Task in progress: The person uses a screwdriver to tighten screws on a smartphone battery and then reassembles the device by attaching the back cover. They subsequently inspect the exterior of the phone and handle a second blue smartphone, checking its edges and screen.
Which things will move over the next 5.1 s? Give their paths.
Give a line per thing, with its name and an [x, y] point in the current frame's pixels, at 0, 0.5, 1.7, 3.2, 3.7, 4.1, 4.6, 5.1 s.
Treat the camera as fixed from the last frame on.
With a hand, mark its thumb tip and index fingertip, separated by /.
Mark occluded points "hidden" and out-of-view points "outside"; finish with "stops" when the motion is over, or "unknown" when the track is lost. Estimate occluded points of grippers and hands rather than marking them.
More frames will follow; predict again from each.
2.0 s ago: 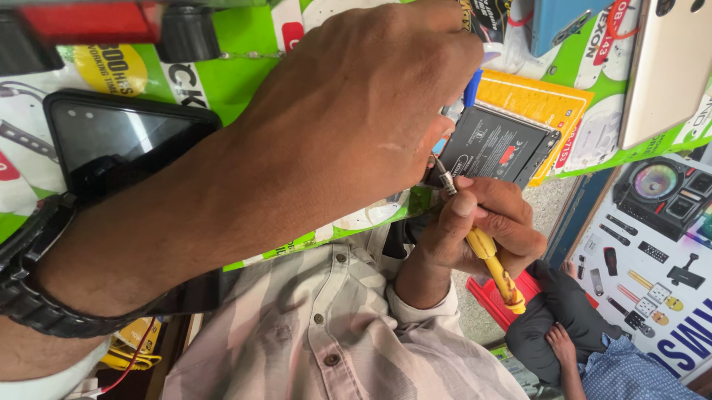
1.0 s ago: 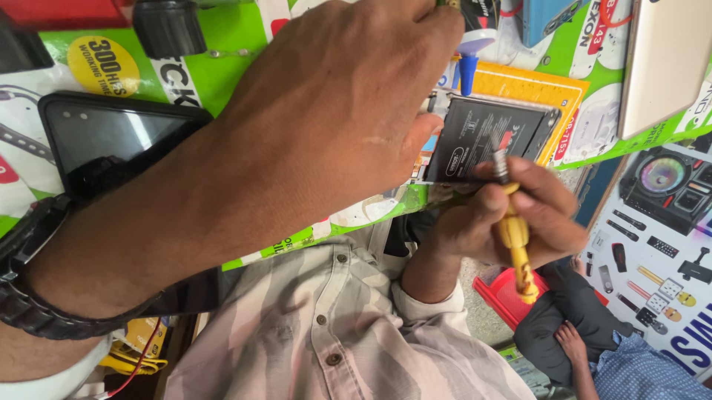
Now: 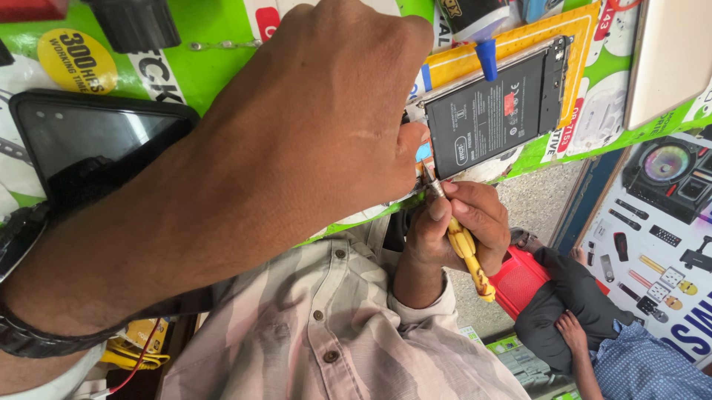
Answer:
left hand: [412, 131]/[388, 83] [410, 134]/[384, 89] [410, 133]/[379, 92] [412, 137]/[376, 106] [415, 135]/[382, 103] [415, 137]/[384, 100] [413, 138]/[393, 71] [410, 131]/[392, 84]
right hand: [439, 200]/[463, 207] [446, 200]/[468, 204] [451, 199]/[471, 205] [464, 200]/[478, 204] [459, 197]/[476, 204] [452, 193]/[471, 200] stops

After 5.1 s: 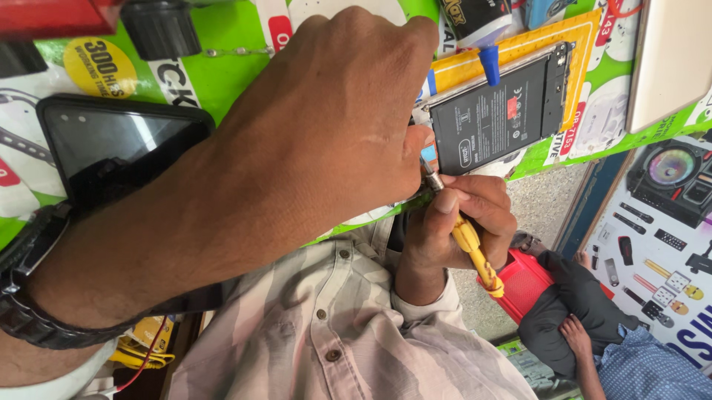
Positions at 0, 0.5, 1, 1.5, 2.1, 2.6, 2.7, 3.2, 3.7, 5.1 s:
yellow screwdriver: [464, 233] [470, 232] [468, 233] [476, 233] [478, 231] [484, 233] [484, 233] [665, 251] [628, 44] [628, 44]
left hand: [414, 131]/[396, 85] [415, 131]/[397, 84] [413, 134]/[393, 90] [410, 133]/[390, 88] [411, 134]/[391, 90] [411, 134]/[387, 95] [412, 131]/[391, 94] [405, 123]/[379, 80] [406, 135]/[379, 82] [420, 136]/[402, 64]
right hand: [454, 191]/[471, 201] [458, 192]/[473, 200] [458, 192]/[473, 200] [465, 195]/[474, 203] [468, 195]/[479, 201] [473, 199]/[487, 202] [476, 200]/[488, 204] [663, 238]/[663, 220] [433, 208]/[519, 181] [433, 201]/[437, 166]

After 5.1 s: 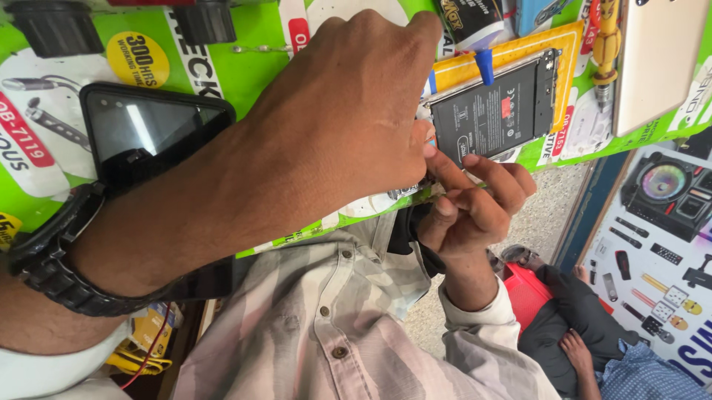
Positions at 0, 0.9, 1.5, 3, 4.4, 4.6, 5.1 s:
yellow screwdriver: [606, 47] [606, 47] [606, 47] [606, 47] [556, 164] stops
left hand: [426, 132]/[409, 67] [427, 130]/[413, 81] [413, 132]/[408, 83] [428, 129]/[417, 101] [431, 133]/[407, 99] stops
right hand: [439, 195]/[442, 164] [449, 193]/[439, 154] [460, 216]/[466, 177] [656, 151]/[655, 145] [504, 155]/[524, 155] [497, 156]/[519, 156] [497, 156]/[515, 155]

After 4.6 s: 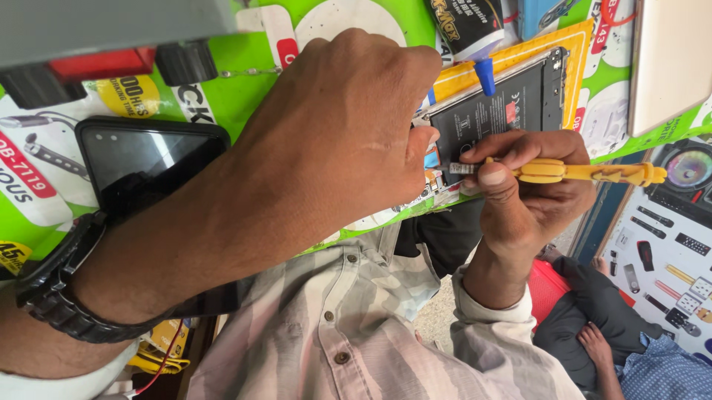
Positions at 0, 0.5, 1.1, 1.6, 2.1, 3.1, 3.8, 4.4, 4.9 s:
yellow screwdriver: [545, 171] [543, 170] [541, 170] [538, 168] [496, 235] [469, 237] [473, 236] [472, 233] [477, 235]
right hand: [488, 161]/[512, 159] [488, 161]/[507, 159] [489, 156]/[510, 158] [489, 154]/[512, 156] [476, 203]/[508, 213] [452, 202]/[480, 222] [456, 204]/[484, 220] [456, 202]/[484, 216] [466, 209]/[493, 219]

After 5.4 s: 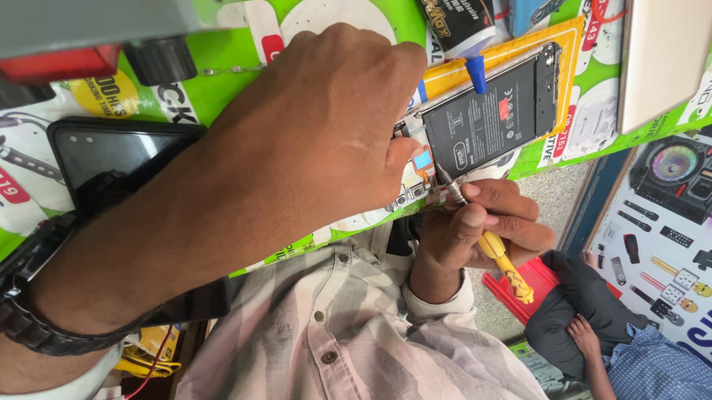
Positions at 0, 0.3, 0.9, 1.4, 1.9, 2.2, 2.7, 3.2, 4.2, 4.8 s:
yellow screwdriver: [489, 241] [478, 243] [486, 240] [465, 241] [465, 239] [471, 234] [473, 232] [475, 231] [591, 34] [588, 50]
flat yellow battery package: [495, 93] [495, 93] [495, 93] [495, 93] [495, 93] [495, 93] [495, 93] [495, 93] [495, 93] [499, 114]
left hand: [407, 150]/[382, 106] [405, 147]/[384, 108] [402, 146]/[383, 105] [401, 151]/[379, 111] [401, 151]/[377, 109] [399, 149]/[377, 111] [399, 149]/[373, 110] [399, 151]/[374, 111] [376, 221]/[408, 90] [363, 191]/[433, 107]
right hand: [474, 212]/[497, 221] [464, 211]/[490, 222] [471, 207]/[493, 221] [448, 202]/[480, 219] [446, 199]/[478, 215] [452, 195]/[484, 213] [456, 192]/[486, 212] [462, 195]/[490, 210] [610, 77]/[660, 66] [480, 139]/[500, 139]

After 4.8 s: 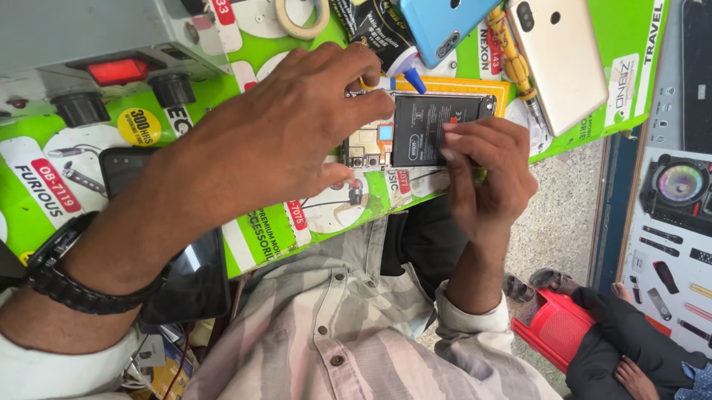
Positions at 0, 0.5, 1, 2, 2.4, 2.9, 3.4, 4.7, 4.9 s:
opened smartphone with exposed battery: [417, 131] [418, 129] [417, 128] [417, 127] [422, 130] [423, 131] [423, 131] [432, 145] [432, 145]
gold phone back cover: [558, 61] [558, 61] [558, 61] [558, 61] [558, 61] [558, 61] [558, 61] [549, 90] [481, 96]
left hand: [346, 183]/[385, 114] [343, 182]/[368, 129] [343, 180]/[347, 144] [346, 180]/[401, 60] [349, 178]/[394, 52] [347, 189]/[408, 129] [346, 188]/[387, 147] [389, 166]/[439, 47] [387, 109]/[416, 10]
right hand: [441, 143]/[451, 138] [416, 151]/[420, 152] [412, 160]/[418, 162] [417, 138]/[423, 140] [425, 145]/[430, 149] [550, 61]/[567, 33] unknown

